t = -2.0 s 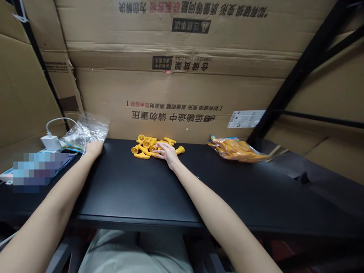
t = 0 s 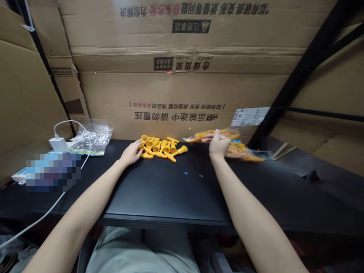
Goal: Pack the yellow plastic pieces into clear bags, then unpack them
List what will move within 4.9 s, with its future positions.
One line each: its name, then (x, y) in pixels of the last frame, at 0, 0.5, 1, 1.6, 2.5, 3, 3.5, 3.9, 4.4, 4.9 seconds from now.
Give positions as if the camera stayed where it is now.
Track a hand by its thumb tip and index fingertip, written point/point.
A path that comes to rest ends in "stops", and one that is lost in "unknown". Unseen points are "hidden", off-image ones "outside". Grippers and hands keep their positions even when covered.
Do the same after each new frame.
clear plastic bag with colorful header: (212, 136) (161, 138) (162, 147) (163, 141) (164, 128) (163, 104) (152, 123) (156, 142) (152, 142) (153, 144)
left hand: (143, 150)/(145, 144) (138, 132)/(147, 139) unknown
right hand: (217, 129)/(207, 137) (179, 129)/(179, 138) (180, 133)/(183, 144) (174, 139)/(177, 137) (175, 117)/(175, 119) (182, 99)/(178, 95) (182, 123)/(173, 129) (168, 138)/(168, 139) (162, 143)/(167, 145) (166, 138)/(167, 143)

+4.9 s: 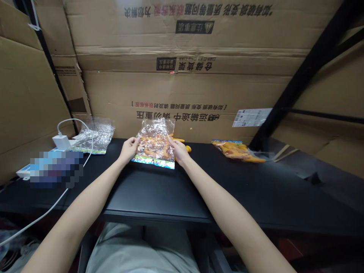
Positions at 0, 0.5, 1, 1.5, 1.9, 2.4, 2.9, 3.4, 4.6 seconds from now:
clear plastic bag with colorful header: (155, 143) (154, 146) (152, 150) (152, 158) (154, 147) (162, 136) (161, 131) (166, 128) (150, 123)
left hand: (141, 138)/(139, 144) (140, 139)/(136, 146) (134, 138)/(133, 140) (133, 135)/(133, 140) (135, 134)/(140, 141) (135, 131)/(142, 142) (149, 146)/(149, 151) (146, 145)/(144, 141) (123, 146)/(142, 136)

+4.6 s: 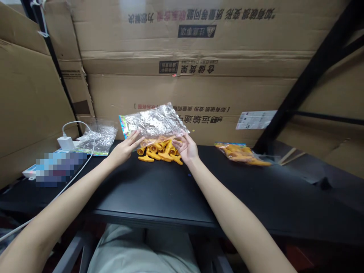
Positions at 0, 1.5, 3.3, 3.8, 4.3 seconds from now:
clear plastic bag with colorful header: (152, 124) (98, 135) (93, 135) (96, 137) (96, 138)
left hand: (126, 148)/(144, 137) (116, 146)/(109, 143) (109, 148)/(112, 148) (112, 147)/(113, 148) (113, 147)/(115, 148)
right hand: (183, 132)/(181, 131) (174, 140)/(172, 141) (206, 140)/(202, 142) (238, 156)/(228, 152) (231, 149)/(222, 150)

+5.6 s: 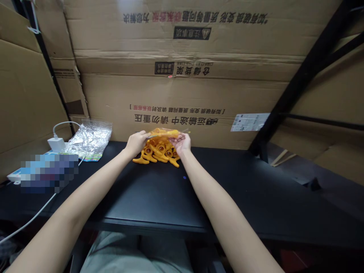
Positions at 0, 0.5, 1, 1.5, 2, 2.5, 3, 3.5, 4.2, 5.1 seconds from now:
clear plastic bag with colorful header: (164, 135) (166, 139) (165, 140) (166, 137) (166, 123) (156, 103) (142, 137) (150, 151) (148, 153) (146, 156)
left hand: (148, 137)/(151, 136) (158, 140)/(158, 142) (152, 143)/(150, 145) (153, 134)/(154, 136) (150, 117)/(155, 112) (123, 105)/(133, 105) (131, 136)/(130, 140) (138, 141)/(134, 147) (135, 139)/(132, 147) (131, 137)/(129, 145)
right hand: (182, 132)/(180, 137) (173, 144)/(174, 131) (176, 138)/(175, 139) (175, 131)/(177, 134) (184, 108)/(180, 111) (188, 110)/(168, 116) (160, 143)/(161, 139) (164, 141)/(165, 143) (164, 141)/(167, 147) (160, 143)/(162, 146)

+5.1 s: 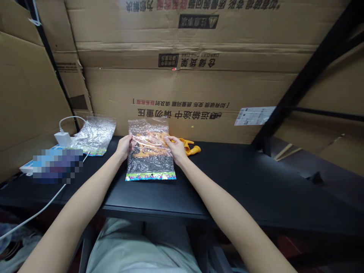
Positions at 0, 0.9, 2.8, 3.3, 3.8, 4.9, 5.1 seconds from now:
clear plastic bag with colorful header: (150, 149) (169, 132) hidden (94, 130) (92, 132) stops
left hand: (135, 131)/(133, 139) (156, 155)/(170, 146) unknown
right hand: (164, 137)/(166, 140) (184, 131)/(184, 131) (171, 137)/(170, 137) (165, 145)/(165, 141) (164, 145)/(161, 140) (155, 147)/(149, 142) (163, 141)/(159, 133)

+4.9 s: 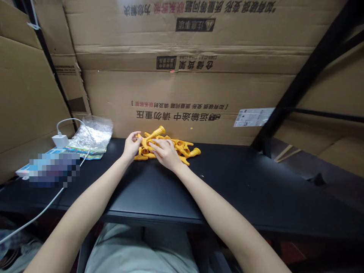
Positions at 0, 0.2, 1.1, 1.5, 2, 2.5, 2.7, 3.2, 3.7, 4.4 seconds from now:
yellow plastic piece: hidden hidden hidden hidden hidden hidden (149, 150) (130, 137) (120, 138) (119, 139)
yellow plastic piece: hidden hidden hidden hidden hidden hidden (163, 142) (197, 136) (204, 142) (197, 140)
left hand: (145, 136)/(142, 134) (143, 136)/(145, 135) (147, 144)/(151, 134) (147, 145)/(150, 132) (149, 147)/(151, 139) (149, 148)/(151, 141) (150, 151)/(151, 148) (129, 141)/(129, 139) (120, 143)/(123, 140) (120, 144)/(122, 140)
right hand: (153, 150)/(148, 144) (161, 144)/(157, 135) (161, 148)/(157, 142) (162, 146)/(158, 142) (162, 148)/(159, 143) (164, 147)/(160, 145) (167, 144)/(161, 144) (193, 137)/(195, 134) (200, 143)/(203, 141) (199, 144)/(197, 145)

